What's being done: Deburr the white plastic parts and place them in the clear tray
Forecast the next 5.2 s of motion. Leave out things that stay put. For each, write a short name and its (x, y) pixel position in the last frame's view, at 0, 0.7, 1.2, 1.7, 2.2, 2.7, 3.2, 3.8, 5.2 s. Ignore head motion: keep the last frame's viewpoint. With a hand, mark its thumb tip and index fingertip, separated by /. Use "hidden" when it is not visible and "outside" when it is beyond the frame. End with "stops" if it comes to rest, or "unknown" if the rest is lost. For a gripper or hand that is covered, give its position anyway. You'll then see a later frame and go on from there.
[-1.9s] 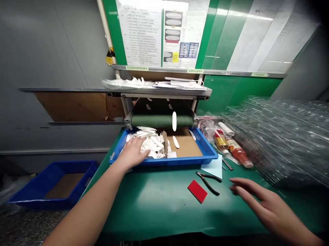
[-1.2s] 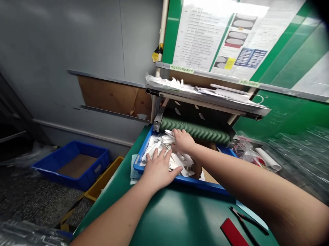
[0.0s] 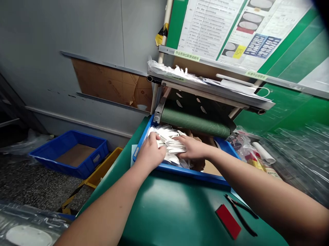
red sanding pad: (228, 221) (228, 221) (228, 221) (226, 215) (249, 176) (235, 189) (255, 179) (218, 185) (230, 205)
bunch of white oval plastic parts: hidden hidden hidden hidden (227, 174) (216, 192) (217, 191) (207, 181) (216, 198)
left hand: (161, 147)/(161, 139) (177, 150)/(175, 146) (181, 148)/(175, 150) (188, 147)/(185, 142) (237, 191)/(233, 176) (225, 191)/(228, 206) (229, 192)/(222, 206) (226, 188)/(214, 190) (232, 203)/(229, 222)
right hand: (180, 156)/(172, 138) (210, 155)/(202, 156) (241, 175)/(232, 175) (232, 227)/(225, 204) (265, 169)/(251, 165) (235, 176)/(220, 169) (255, 169)/(236, 162) (229, 183)/(219, 167) (229, 197)/(216, 191)

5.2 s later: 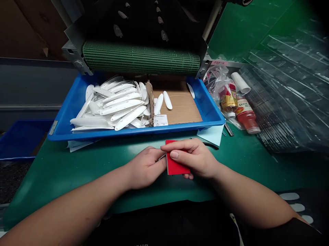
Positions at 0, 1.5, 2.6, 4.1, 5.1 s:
red sanding pad: (177, 159) (191, 134) (177, 150) (194, 135) (193, 139)
bunch of white oval plastic parts: (161, 157) (154, 159) (86, 102) (165, 159) (165, 162)
left hand: (176, 158)/(174, 176) (160, 152)/(155, 159) (114, 99)/(114, 105) (176, 160)/(177, 167) (159, 156)/(173, 153)
right hand: (170, 155)/(159, 151) (185, 134)/(179, 128) (170, 150)/(161, 148) (184, 129)/(174, 127) (185, 137)/(176, 132)

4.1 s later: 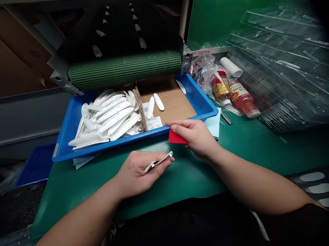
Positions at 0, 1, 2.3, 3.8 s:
red sanding pad: (178, 135) (183, 138) (174, 146) (185, 137)
bunch of white oval plastic parts: (157, 163) (160, 165) (103, 133) (162, 177)
left hand: (167, 162)/(170, 168) (153, 160)/(166, 155) (121, 128)/(116, 126) (162, 168)/(169, 171)
right hand: (169, 130)/(163, 129) (176, 136)/(167, 134) (163, 139)/(157, 137) (175, 133)/(168, 132)

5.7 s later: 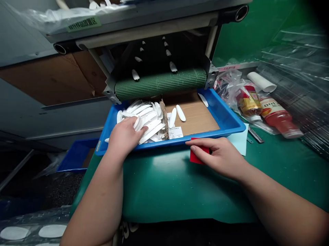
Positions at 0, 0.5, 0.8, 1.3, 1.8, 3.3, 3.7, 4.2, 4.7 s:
red sanding pad: (199, 152) (199, 153) (199, 154) (197, 155) (205, 155) (210, 160) (207, 153) (203, 157) (205, 146)
bunch of white oval plastic parts: (136, 124) (131, 122) (130, 120) (127, 117) (174, 160) (185, 179) (185, 178) (171, 161) (167, 157)
left hand: (143, 124)/(136, 132) (138, 122)/(128, 128) unknown
right hand: (194, 148)/(186, 146) (193, 150)/(185, 148) (192, 149)/(184, 148) (191, 151)/(183, 150) (192, 151)/(191, 150) (196, 149)/(189, 145) (200, 146)/(193, 144) (192, 148)/(187, 144) (197, 141)/(192, 133)

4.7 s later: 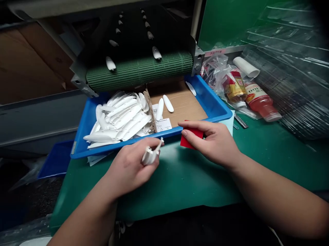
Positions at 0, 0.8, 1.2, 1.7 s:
red sanding pad: (191, 137) (185, 144) (184, 141) (181, 145)
bunch of white oval plastic parts: (152, 154) (160, 160) (121, 127) (129, 119)
left hand: (155, 153)/(161, 147) (169, 162)/(170, 165) (137, 129)/(129, 126) (135, 124)/(124, 129)
right hand: (183, 132)/(178, 125) (177, 144)/(173, 125) (179, 141)/(172, 130) (176, 145)/(167, 137)

